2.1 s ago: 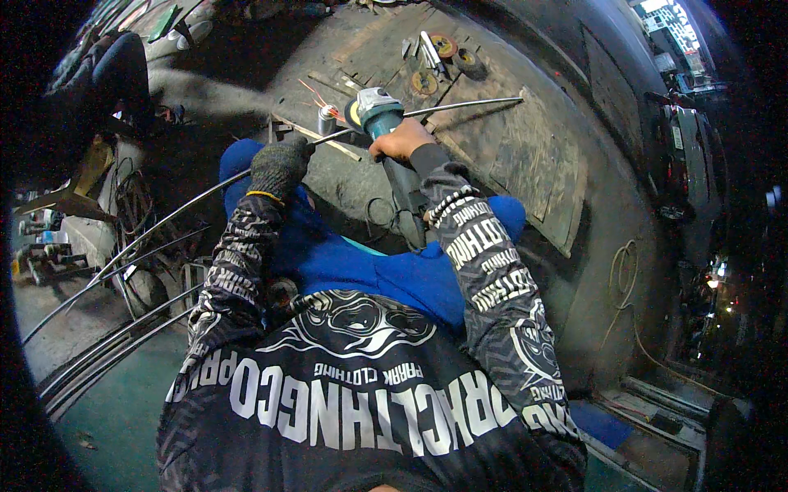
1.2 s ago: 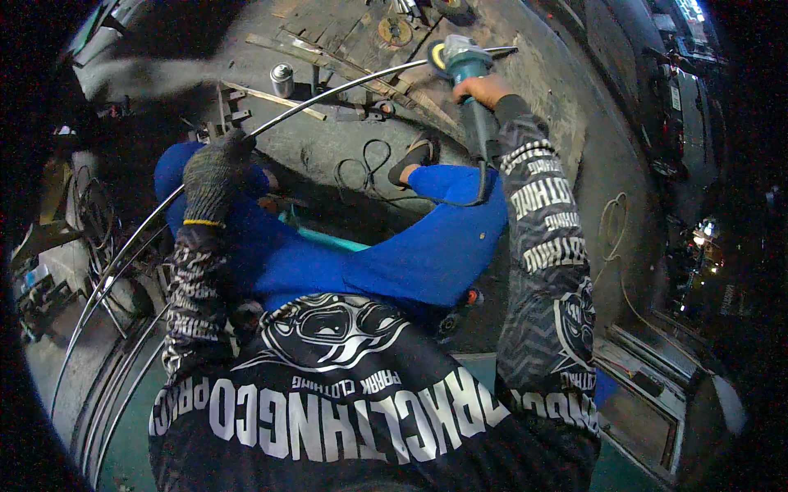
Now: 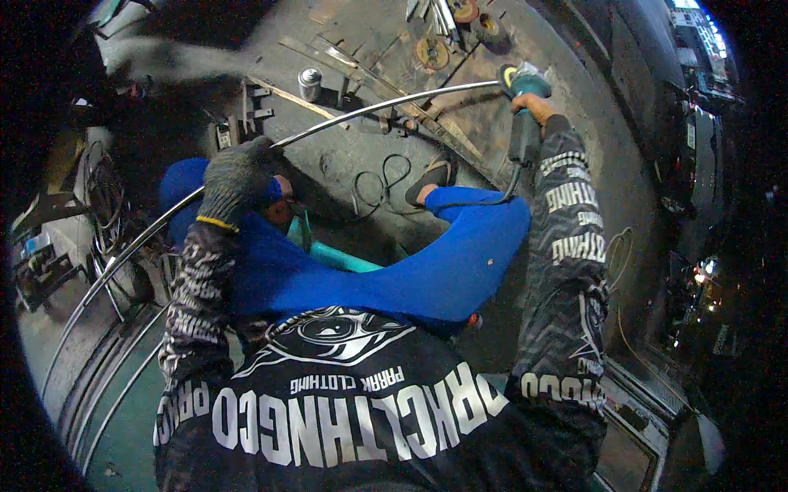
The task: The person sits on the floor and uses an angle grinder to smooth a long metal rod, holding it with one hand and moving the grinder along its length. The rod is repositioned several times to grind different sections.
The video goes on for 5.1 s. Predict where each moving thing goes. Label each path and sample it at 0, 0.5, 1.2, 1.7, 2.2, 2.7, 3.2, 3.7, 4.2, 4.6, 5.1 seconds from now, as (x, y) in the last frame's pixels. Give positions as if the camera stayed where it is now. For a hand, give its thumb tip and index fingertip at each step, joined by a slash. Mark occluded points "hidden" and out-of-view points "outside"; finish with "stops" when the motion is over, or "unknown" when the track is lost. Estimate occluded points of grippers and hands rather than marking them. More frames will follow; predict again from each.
teal angle grinder: (528, 96) (445, 95) (415, 96) (508, 101) (563, 104) (558, 102) (498, 99) (421, 112) (385, 119) (439, 127) (538, 114)
long metal rod: (278, 144) (295, 122) (293, 120) (282, 140) (259, 166) (268, 161) (298, 134) (309, 120) (313, 118) (307, 124) (286, 151)
left hand: (272, 159)/(263, 153) (287, 131)/(278, 127) (285, 128)/(277, 125) (273, 155)/(267, 144) (249, 174)/(247, 162) (262, 172)/(258, 155) (288, 147)/(279, 140) (302, 127)/(293, 125) (305, 123)/(296, 122) (299, 133)/(292, 132) (285, 173)/(270, 157)
right hand: (512, 104)/(515, 108) (423, 119)/(448, 112) (397, 125)/(428, 110) (487, 117)/(498, 115) (549, 104)/(545, 107) (545, 107)/(544, 110) (481, 115)/(493, 112) (400, 133)/(433, 122) (373, 149)/(402, 126) (425, 151)/(449, 129) (524, 128)/(526, 128)

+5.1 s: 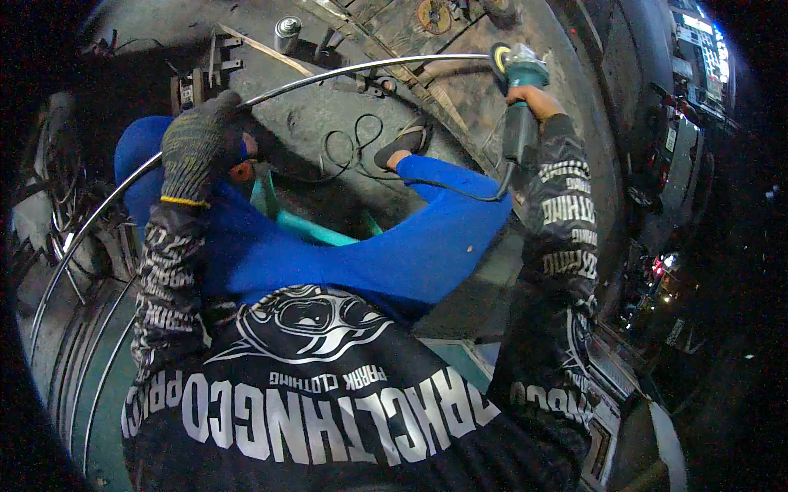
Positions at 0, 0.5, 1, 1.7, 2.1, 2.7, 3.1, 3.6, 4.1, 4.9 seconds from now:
teal angle grinder: (524, 86) (562, 91) (528, 78) (398, 66) (354, 65) (468, 77) (528, 79) (558, 89) (507, 68) (358, 51)
long metal rod: (249, 103) (226, 128) (246, 104) (267, 74) (264, 72) (247, 85) (227, 105) (204, 125) (227, 93) (258, 59)
left hand: (246, 128)/(231, 110) (218, 135)/(216, 122) (238, 116)/(234, 106) (255, 80)/(245, 78) (250, 78)/(243, 74) (237, 91)/(231, 81) (224, 118)/(215, 105) (197, 131)/(200, 106) (216, 103)/(216, 81) (240, 68)/(237, 65)
right hand: (508, 97)/(509, 98) (553, 92)/(549, 93) (517, 85)/(518, 87) (376, 93)/(413, 72) (337, 100)/(369, 75) (448, 92)/(470, 87) (518, 82)/(516, 83) (547, 84)/(541, 86) (486, 77)/(494, 78) (335, 87)/(371, 73)

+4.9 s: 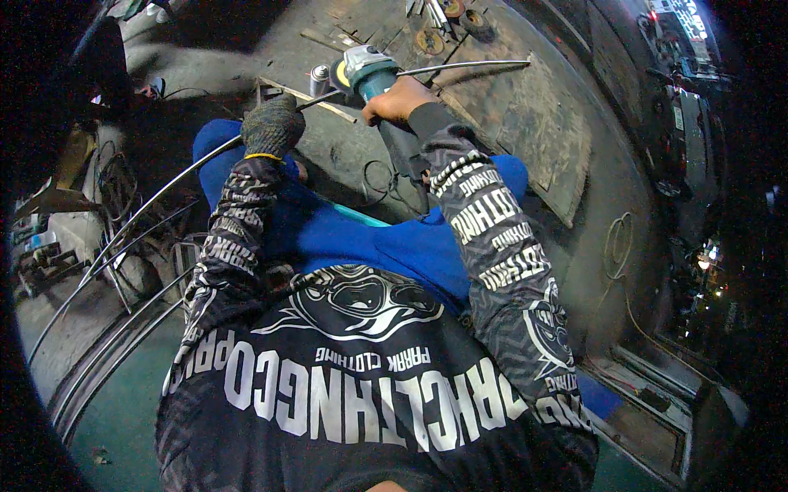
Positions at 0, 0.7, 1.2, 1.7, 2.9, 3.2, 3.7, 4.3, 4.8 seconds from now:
teal angle grinder: (379, 90) (414, 91) (499, 87) (549, 86) (439, 83) (387, 89) (375, 101) (486, 95) (544, 90)
long metal rod: (303, 106) (295, 107) (282, 126) (259, 153) (301, 119) (311, 109) (302, 111) (290, 123) (266, 149)
left hand: (290, 113)/(287, 111) (287, 113)/(281, 111) (274, 133)/(271, 121) (249, 155)/(248, 139) (296, 125)/(289, 114) (300, 119)/(296, 117) (290, 122)/(288, 119) (280, 132)/(277, 127) (252, 159)/(253, 147)
right hand: (367, 120)/(394, 107) (407, 117)/(431, 106) (482, 104)/(488, 101) (540, 93)/(537, 94) (427, 105)/(449, 93) (376, 118)/(402, 101) (369, 130)/(394, 107) (470, 114)/(491, 110) (535, 95)/(532, 97)

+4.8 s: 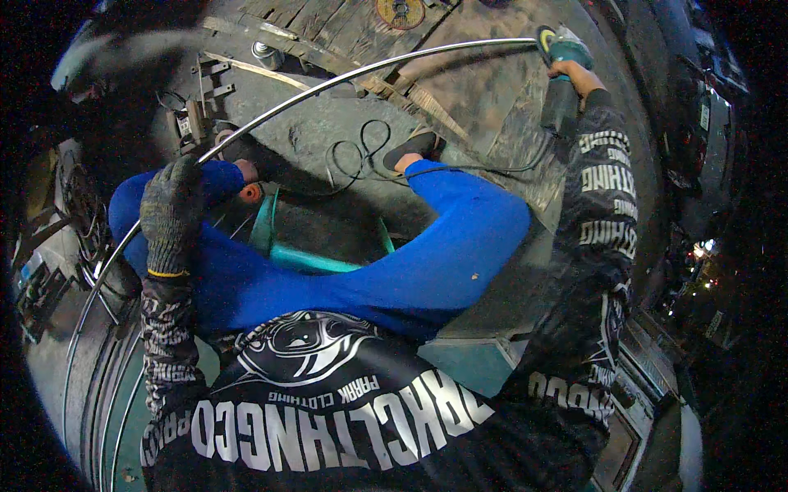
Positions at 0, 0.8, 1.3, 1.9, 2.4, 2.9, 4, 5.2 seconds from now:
teal angle grinder: (565, 66) (507, 51) (378, 58) (314, 73) (393, 63) (523, 61) (500, 45) (337, 75)
long metal rod: (207, 156) (225, 125) (244, 98) (247, 90) (240, 96) (227, 123) (231, 123) (254, 94)
left hand: (192, 172)/(191, 157) (211, 151)/(208, 140) (231, 110)/(230, 107) (235, 103)/(232, 99) (224, 113)/(228, 103) (209, 144)/(208, 133) (215, 147)/(214, 135) (246, 106)/(243, 102)
right hand: (554, 70)/(549, 71) (486, 58)/(500, 64) (356, 93)/(398, 68) (303, 115)/(341, 87) (371, 96)/(413, 72) (499, 75)/(511, 76) (477, 57)/(491, 60) (327, 117)/(363, 86)

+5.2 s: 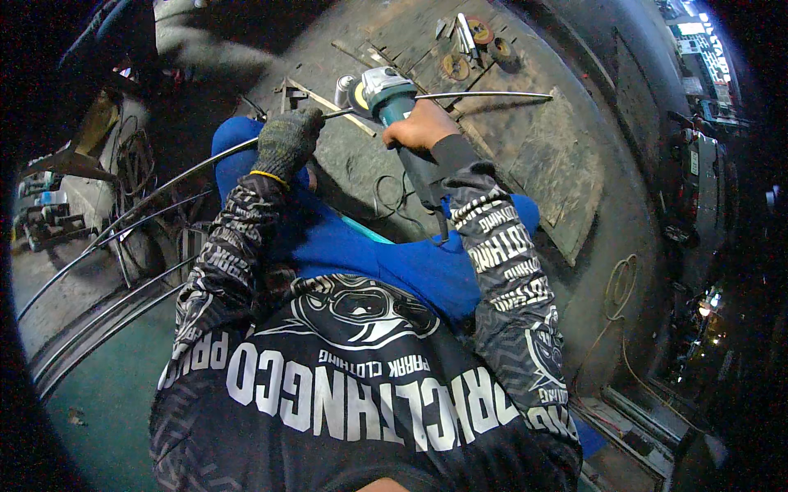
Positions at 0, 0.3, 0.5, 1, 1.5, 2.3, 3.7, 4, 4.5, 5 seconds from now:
teal angle grinder: (398, 113) (445, 120) (487, 125) (562, 125) (562, 118) (420, 110) (567, 131) (568, 129) (488, 116) (416, 127)
long metal rod: (327, 116) (324, 122) (320, 132) (292, 150) (292, 148) (327, 117) (289, 152) (289, 152) (318, 125) (327, 123)
left hand: (320, 122)/(316, 121) (314, 130)/(312, 125) (306, 143)/(308, 135) (276, 162)/(279, 144) (276, 161)/(277, 150) (317, 124)/(312, 124) (276, 164)/(280, 145) (275, 164)/(278, 148) (304, 135)/(299, 129) (319, 130)/(312, 129)
right hand: (387, 142)/(413, 127) (434, 139)/(457, 133) (474, 143)/(494, 138) (555, 130)/(554, 135) (551, 125)/(551, 127) (404, 136)/(432, 127) (558, 131)/(556, 134) (558, 130)/(560, 134) (475, 127)/(495, 129) (404, 151)/(427, 137)

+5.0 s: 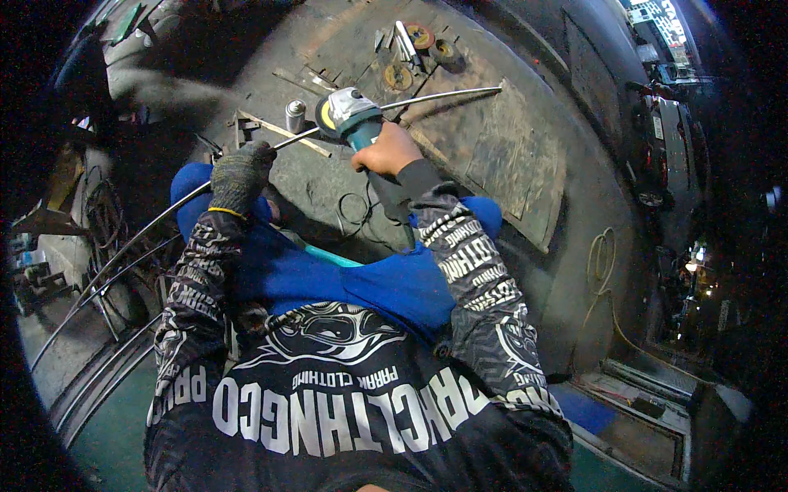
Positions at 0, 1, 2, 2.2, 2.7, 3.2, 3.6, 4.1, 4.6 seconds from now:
teal angle grinder: (364, 135) (517, 111) (354, 133) (397, 129) (499, 111) (521, 104) (445, 102) (376, 132) (400, 132)
long metal rod: (278, 146) (262, 176) (277, 141) (275, 145) (262, 168) (262, 173) (282, 138) (267, 141) (277, 147)
left hand: (271, 155)/(264, 155) (252, 188)/(250, 175) (274, 149)/(264, 149) (272, 151)/(262, 150) (255, 179)/(250, 171) (253, 183)/(252, 172) (272, 151)/(259, 147) (267, 153)/(257, 148) (275, 154)/(268, 151)
right hand: (355, 162)/(378, 143) (505, 120)/(508, 122) (343, 158)/(368, 139) (387, 153)/(406, 137) (490, 119)/(490, 122) (511, 111)/(516, 116) (427, 120)/(448, 114) (362, 145)/(368, 125) (398, 138)/(399, 128)

